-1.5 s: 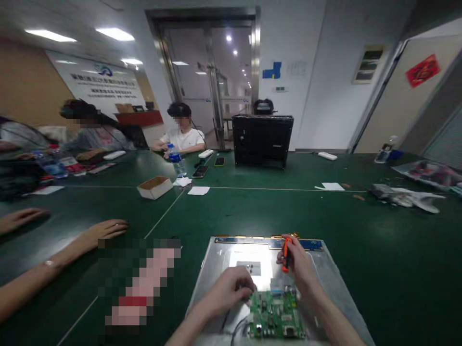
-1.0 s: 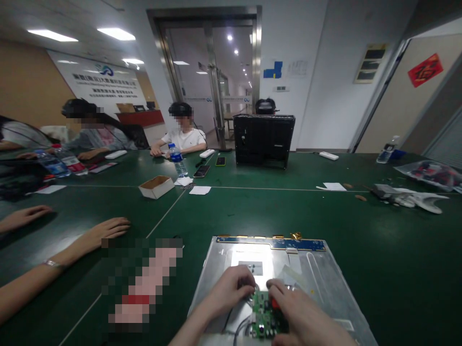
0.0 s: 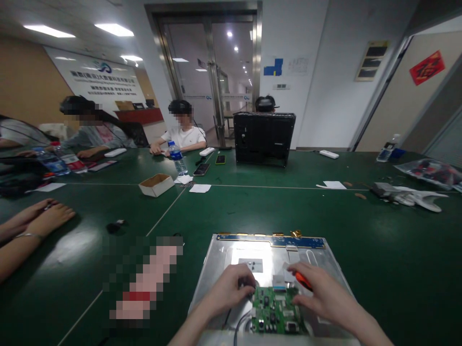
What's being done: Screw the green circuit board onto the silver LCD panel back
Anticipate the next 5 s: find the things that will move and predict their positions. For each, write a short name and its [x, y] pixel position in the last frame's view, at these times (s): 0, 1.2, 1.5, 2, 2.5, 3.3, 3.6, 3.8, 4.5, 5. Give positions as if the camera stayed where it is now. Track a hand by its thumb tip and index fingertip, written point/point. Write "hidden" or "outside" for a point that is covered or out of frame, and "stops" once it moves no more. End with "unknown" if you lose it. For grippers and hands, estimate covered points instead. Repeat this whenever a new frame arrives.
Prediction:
orange and black screwdriver: [301, 280] [295, 262] [292, 262] [291, 264] [289, 268] [293, 263] [290, 265] [283, 259] [274, 251] [272, 247]
right hand: [296, 303]/[284, 277] [290, 237]/[286, 253] [289, 239]/[287, 253] [291, 241]/[288, 254] [291, 243]/[289, 255] [297, 240]/[292, 250] [296, 243]/[289, 253] [289, 241]/[285, 250] [277, 239]/[279, 237] [266, 250]/[272, 232]

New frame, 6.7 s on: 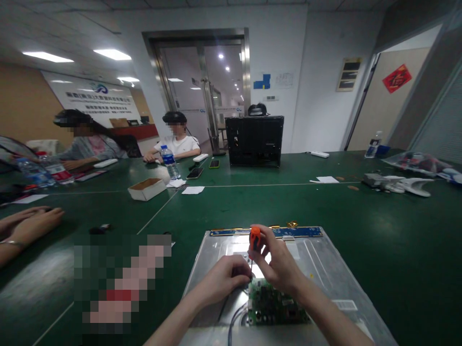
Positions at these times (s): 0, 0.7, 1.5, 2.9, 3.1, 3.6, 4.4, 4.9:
right hand: [253, 253]/[249, 232] [249, 257]/[247, 230] [252, 259]/[247, 232] [255, 253]/[255, 225] [253, 253]/[253, 225] [256, 252]/[255, 225] [255, 252]/[254, 224] [257, 253]/[253, 222]

